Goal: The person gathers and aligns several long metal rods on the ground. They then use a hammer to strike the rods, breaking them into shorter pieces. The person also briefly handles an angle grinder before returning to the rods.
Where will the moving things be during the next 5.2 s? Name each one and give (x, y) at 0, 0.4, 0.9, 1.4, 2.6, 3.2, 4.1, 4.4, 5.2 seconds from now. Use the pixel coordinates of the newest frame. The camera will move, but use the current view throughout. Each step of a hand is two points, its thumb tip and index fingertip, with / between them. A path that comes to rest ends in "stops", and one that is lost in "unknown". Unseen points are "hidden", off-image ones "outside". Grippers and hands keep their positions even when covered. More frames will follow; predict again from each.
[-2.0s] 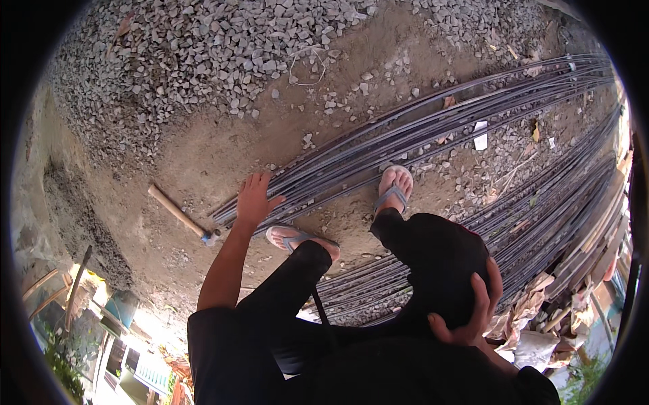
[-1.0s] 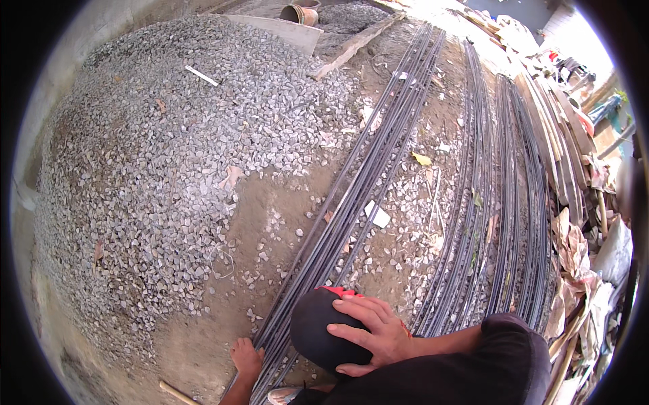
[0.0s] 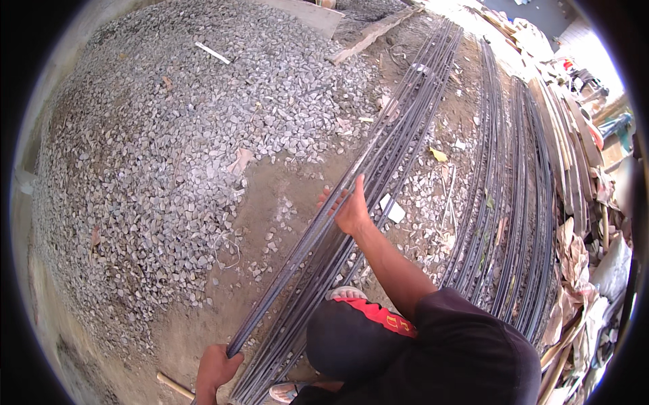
bunch of long metal rods: (340, 197) (339, 202) (325, 203) (345, 189) (298, 171) (228, 214) (242, 203) (268, 171) (237, 218)
left hand: (241, 355)/(230, 360) (259, 349)/(250, 361) (237, 333)/(229, 343) (251, 349)/(251, 354) (225, 321)/(219, 326) (188, 291)/(182, 297) (183, 309)/(179, 304) (179, 309)/(179, 310) (194, 293)/(188, 291)
right hand: (357, 176)/(335, 188) (373, 196)/(370, 208) (358, 197)/(359, 202) (364, 166)/(350, 172) (297, 160)/(294, 165) (294, 151)/(292, 153) (308, 248)/(306, 238) (303, 260)/(302, 252) (316, 237)/(315, 229)

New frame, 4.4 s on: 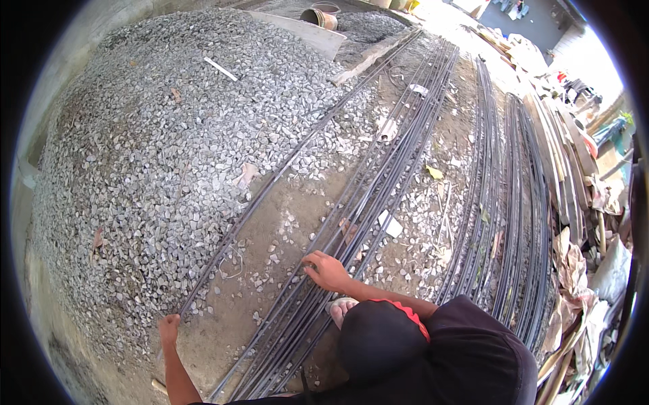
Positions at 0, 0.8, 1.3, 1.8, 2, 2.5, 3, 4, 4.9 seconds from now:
bunch of long metal rods: (274, 180) (244, 223) (280, 186) stops
bunch of long metal rods: hidden hidden hidden (332, 230) (328, 223) (336, 237) (330, 253) (347, 215) (330, 200)
left hand: (177, 317)/(176, 318) (194, 301)/(187, 299) (267, 365)/(247, 350) (260, 354)/(250, 354) (239, 346)/(229, 355) (276, 356)/(266, 340) (294, 357)/(286, 338) (253, 350)/(248, 357) (260, 340)/(260, 346)
right hand: (307, 270)/(306, 262) (321, 247)/(319, 239) (329, 248)/(329, 243) (345, 234)/(344, 237) (358, 212)/(345, 220) (373, 229)/(376, 229) (373, 235)/(362, 226) (374, 196)/(378, 195) (340, 180)/(332, 187)

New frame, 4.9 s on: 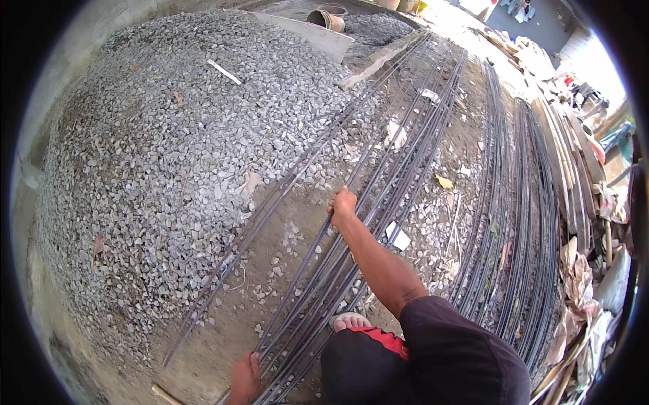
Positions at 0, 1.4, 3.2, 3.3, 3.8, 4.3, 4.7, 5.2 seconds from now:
bunch of long metal rods: (335, 208) (237, 263) (253, 234) (255, 231) (279, 205) (279, 205) (279, 205) hidden
long metal rod: hidden hidden hidden hidden hidden hidden (352, 245) (348, 232)
left hand: (256, 355)/(256, 361) (208, 320)/(189, 309) (190, 332)/(185, 331) (190, 333)/(184, 332) (250, 371)/(236, 363) (268, 372)/(254, 367) (260, 374)/(253, 381) (261, 373)/(255, 379)
right hand: (346, 185)/(337, 192) (343, 230)/(345, 222) (347, 265)/(345, 257) (349, 268)/(347, 260) (303, 305)/(299, 299) (308, 311)/(304, 304) (356, 242)/(366, 232) (355, 218)/(348, 224)

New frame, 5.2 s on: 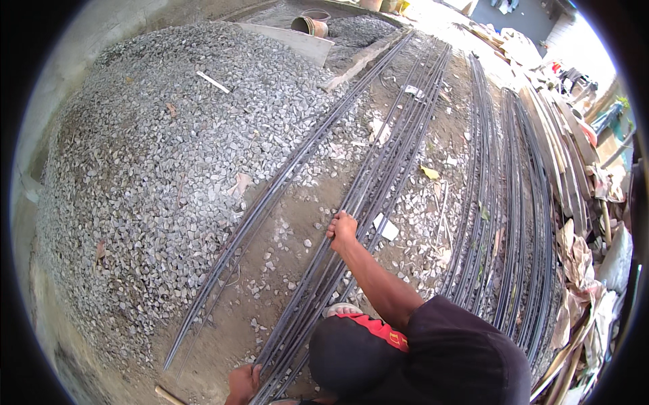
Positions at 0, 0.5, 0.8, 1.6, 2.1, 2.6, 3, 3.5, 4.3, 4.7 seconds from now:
long metal rod: (338, 223) (326, 219) (330, 226) (305, 221) (270, 239) (232, 251) hidden hidden hidden hidden
left hand: (260, 368)/(254, 375) (253, 364)/(251, 371) (262, 365)/(262, 372) (246, 362)/(246, 369) (215, 343)/(211, 350) (198, 315)/(195, 318) (203, 304)/(193, 297) (262, 377)/(248, 367) (249, 379)/(246, 387) (252, 370)/(251, 377)
right hand: (344, 210)/(337, 216) (329, 206)/(322, 211) (332, 209)/(325, 213) (307, 210)/(304, 215) (291, 202)/(293, 203) (306, 221)/(308, 215) (296, 253)/(295, 244) (306, 297)/(299, 288) (330, 193)/(318, 201) (330, 200)/(323, 205)

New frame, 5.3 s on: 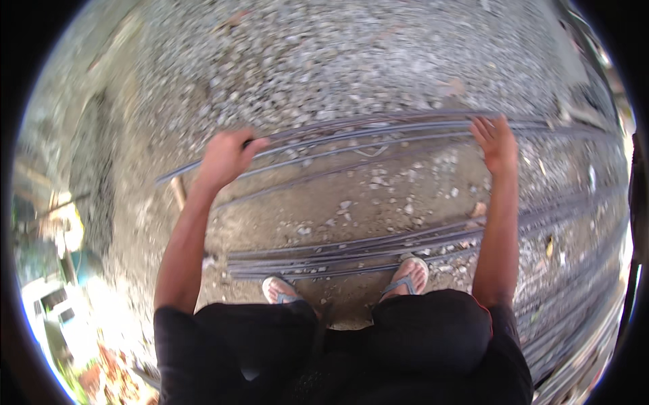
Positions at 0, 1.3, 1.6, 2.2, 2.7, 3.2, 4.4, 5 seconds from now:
bunch of long metal rods: hidden hidden (456, 230) (476, 214) (491, 220) (479, 220) (496, 205) (493, 210)
left hand: (268, 140)/(253, 141) (298, 256)/(297, 238) (290, 264)/(293, 243) (285, 245)/(268, 243) (278, 256)/(265, 253) (274, 259)/(271, 252) (277, 271)/(276, 265) (278, 276)/(280, 266)
right hand: (505, 122)/(497, 122) (395, 251)/(408, 230) (397, 251)/(401, 230) (398, 245)/(411, 219) (507, 220)/(487, 210) (484, 209)/(475, 210) (503, 196)/(499, 199) (499, 201)/(496, 204)

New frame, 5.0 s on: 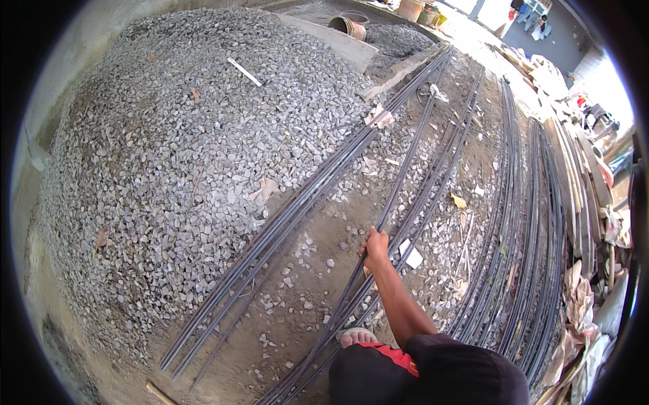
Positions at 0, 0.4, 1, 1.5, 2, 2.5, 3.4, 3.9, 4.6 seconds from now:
bunch of long metal rods: (375, 235) (351, 229) (259, 279) hidden hidden hidden hidden hidden hidden
bunch of long metal rods: hidden hidden hidden hidden (371, 277) (359, 252) (371, 247) (366, 235) (278, 274)
left hand: outside/(275, 404) (257, 398)/(249, 399) (216, 352)/(206, 354) (209, 360)/(193, 350) (273, 401)/(263, 387) (242, 395)/(234, 403) (272, 399)/(268, 398) (276, 403)/outside (232, 352)/(222, 352)
right hand: (371, 226)/(371, 231) (345, 218)/(348, 224) (340, 213)/(346, 204) (345, 294)/(345, 281) (341, 326)/(334, 313) (333, 305)/(341, 285) (374, 233)/(363, 243) (371, 218)/(360, 229) (345, 194)/(343, 199)

